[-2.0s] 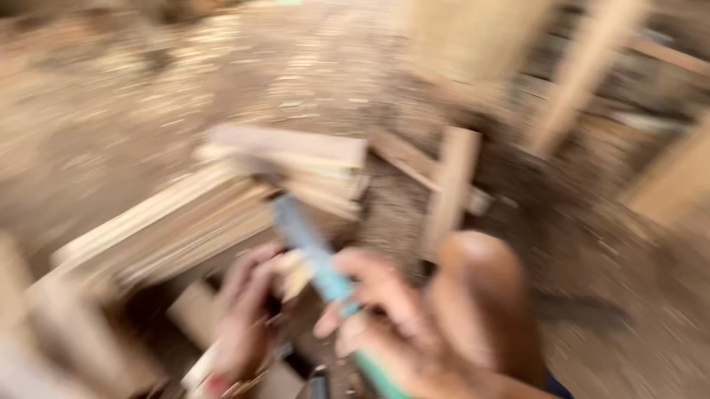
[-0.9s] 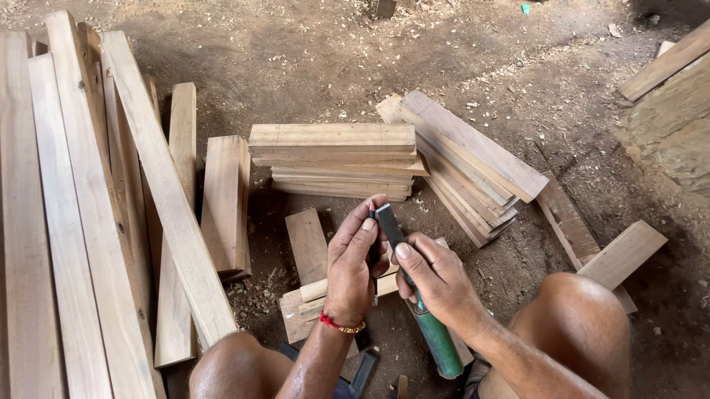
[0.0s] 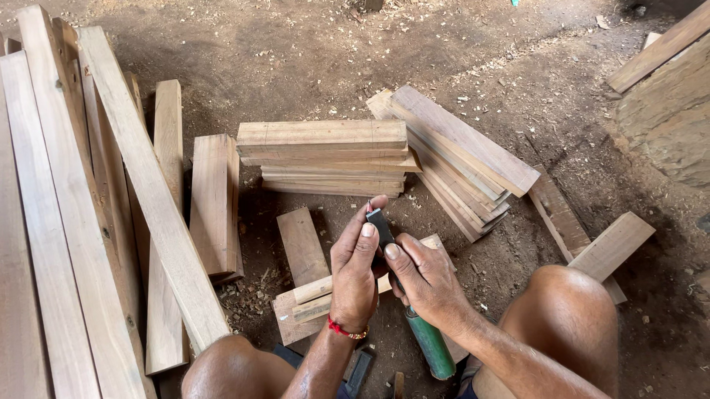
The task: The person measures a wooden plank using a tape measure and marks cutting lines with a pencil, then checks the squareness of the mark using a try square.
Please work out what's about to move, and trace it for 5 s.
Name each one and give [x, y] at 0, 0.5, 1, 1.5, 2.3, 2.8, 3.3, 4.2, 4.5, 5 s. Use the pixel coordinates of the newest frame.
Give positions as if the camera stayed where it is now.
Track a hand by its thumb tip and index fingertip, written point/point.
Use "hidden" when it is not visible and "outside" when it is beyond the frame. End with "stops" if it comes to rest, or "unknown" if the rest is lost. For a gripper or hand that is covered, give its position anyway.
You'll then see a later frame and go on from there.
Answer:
left hand: [371, 225]/[380, 202] [372, 224]/[378, 195] [376, 224]/[385, 201] [380, 223]/[397, 211] [383, 226]/[391, 204] [383, 226]/[398, 212] [378, 228]/[381, 197] [380, 224]/[384, 195] [381, 227]/[387, 199] [384, 225]/[399, 211]

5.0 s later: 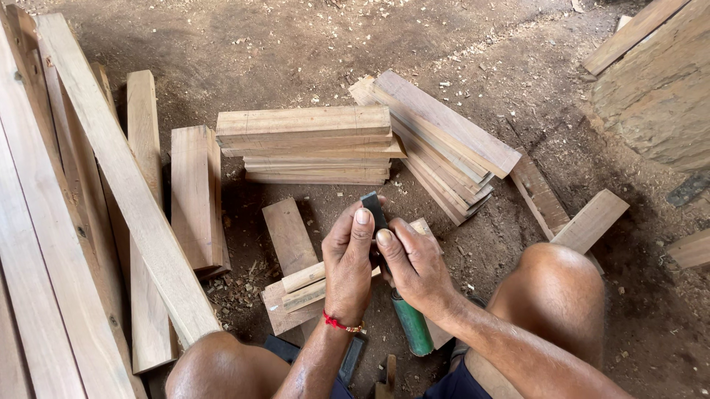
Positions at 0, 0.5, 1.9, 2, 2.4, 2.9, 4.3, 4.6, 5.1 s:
green-handled chisel: [395, 275] [398, 282] [398, 282] [399, 282] [397, 276] [398, 281] [400, 280] [396, 272] [490, 219]
left hand: [363, 214]/[378, 199] [360, 214]/[365, 185] [363, 214]/[371, 185] [363, 215]/[373, 188] [365, 216]/[385, 210] [362, 215]/[367, 183] [366, 216]/[375, 190] [366, 216]/[383, 208] [367, 221]/[372, 207]
right hand: [383, 234]/[384, 253] [381, 238]/[384, 260] [382, 238]/[385, 261] [382, 238]/[385, 261] [384, 237]/[386, 255] [382, 238]/[384, 259] [384, 239]/[388, 259] [385, 236]/[386, 252] [482, 215]/[495, 208]

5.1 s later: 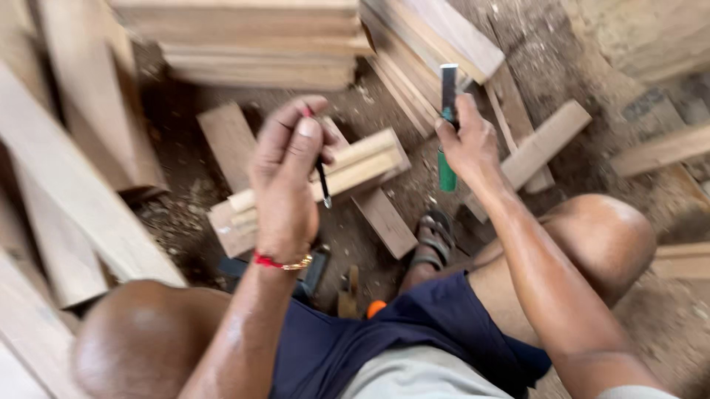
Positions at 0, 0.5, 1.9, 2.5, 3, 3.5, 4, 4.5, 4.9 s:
green-handled chisel: [448, 127] [438, 170] [413, 188] stops
black pencil with red tip: [317, 157] [321, 176] [450, 152] [489, 146] [513, 136] [425, 147] [338, 214] [366, 182] [428, 132]
orange tape measure: [377, 309] [377, 309] [377, 309] [405, 313] [424, 316] [379, 264] [244, 231] [202, 175] [86, 162]
left hand: [315, 128]/[321, 109] [325, 136]/[323, 127] [347, 294]/[336, 285] [371, 312]/[371, 309] [365, 315]/[364, 294] [311, 237]/[328, 220] [287, 230]/[271, 189] [321, 232]/[299, 206] [190, 222]/[185, 221]
right hand: [441, 123]/[455, 115] [432, 162]/[432, 150] [428, 147]/[417, 150] [499, 128]/[444, 134] [539, 108]/[468, 128] [394, 161]/[378, 163] [323, 243]/[321, 223] [341, 205]/[350, 198] [400, 127]/[406, 129]

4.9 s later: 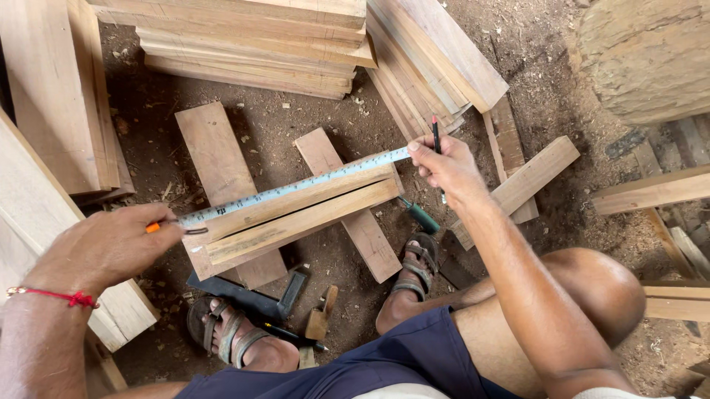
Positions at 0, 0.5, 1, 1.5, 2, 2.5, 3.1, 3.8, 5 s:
black pencil with red tip: [438, 157] [407, 160] [422, 130] [441, 142] [410, 177] [407, 180] [406, 179] [407, 178] [417, 173]
orange tape measure: [153, 227] [183, 232] [184, 231] [184, 235] stops
left hand: [181, 230]/[172, 226] [210, 229]/[199, 232] [204, 229]/[199, 228] [202, 231]/[199, 232] [204, 231]/[200, 230] [204, 233]/[202, 231] [204, 232]/[203, 231] [205, 233]/[204, 228] [205, 232]/[205, 225]
right hand: [411, 149]/[415, 151] [380, 163]/[390, 156] [415, 130]/[406, 111] [406, 144]/[396, 151] [371, 186]/[371, 180] [370, 188]/[368, 181] [370, 187]/[369, 181] [371, 186]/[370, 181] [379, 181]/[377, 177]

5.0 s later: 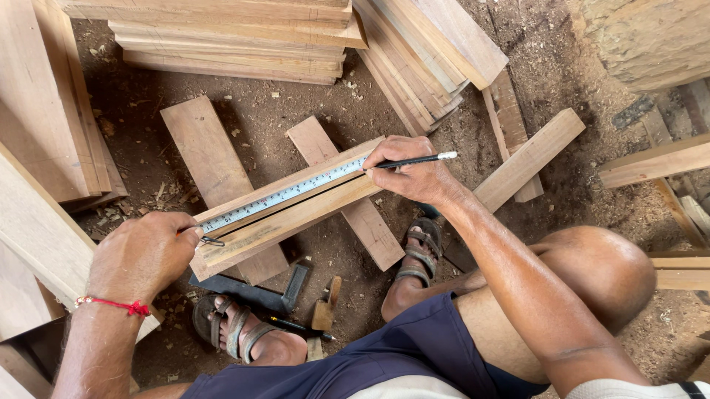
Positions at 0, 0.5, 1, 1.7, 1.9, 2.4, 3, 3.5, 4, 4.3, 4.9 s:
black pencil with red tip: [408, 162] [408, 161] [408, 161] [408, 161] [408, 162] [409, 161] [415, 150] [403, 163] [401, 166] [404, 154] [376, 170]
orange tape measure: [179, 235] [179, 234] [179, 234] [179, 232] [178, 232] [179, 233] [180, 232] [175, 228] [110, 243] [140, 241] [161, 234]
left hand: [195, 231]/[195, 224] [195, 229]/[195, 225] [195, 229]/[195, 225] [194, 228]/[193, 225] [194, 228]/[193, 225] [194, 230]/[194, 223] [196, 229]/[195, 224] [199, 226]/[192, 225] [144, 240]/[142, 227] [161, 238]/[155, 236] [186, 233]/[181, 229]
right hand: [371, 172]/[368, 167] [370, 172]/[368, 167] [371, 172]/[368, 167] [370, 173]/[368, 167] [370, 172]/[367, 166] [372, 174]/[368, 168] [384, 135]/[382, 130] [373, 161]/[374, 145] [372, 157]/[374, 146] [378, 156]/[381, 145] [353, 170]/[356, 156]

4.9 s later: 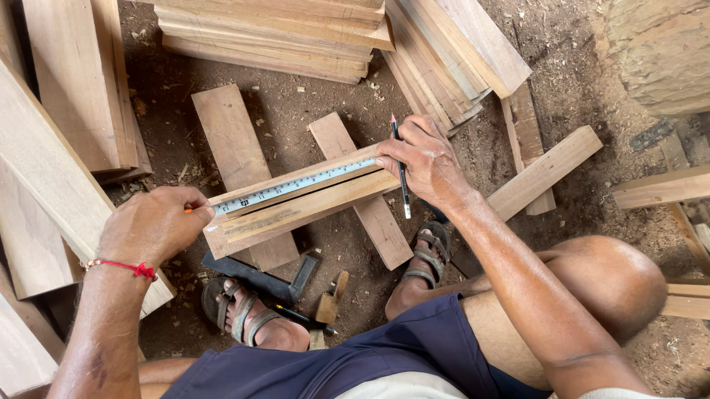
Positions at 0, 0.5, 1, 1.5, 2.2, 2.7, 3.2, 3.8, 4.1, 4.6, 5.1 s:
black pencil with red tip: [401, 166] [414, 161] [418, 161] [418, 160] [417, 162] [414, 161] [410, 162] stops
orange tape measure: [189, 211] [194, 208] [200, 208] [200, 207] [201, 209] stops
left hand: [210, 213]/[205, 209] [216, 212]/[210, 207] [221, 210]/[215, 208] [223, 209]/[215, 207] [224, 210]/[215, 208] [225, 209]/[215, 208] [225, 212]/[217, 209] stops
right hand: [378, 165]/[381, 151] [392, 159]/[396, 148] [394, 158]/[397, 148] [394, 158]/[396, 147] [395, 157]/[398, 147] [390, 161]/[396, 150] [387, 161]/[390, 151] [387, 161]/[390, 150] [387, 161]/[389, 150] [387, 161]/[389, 152] [385, 164]/[392, 156]

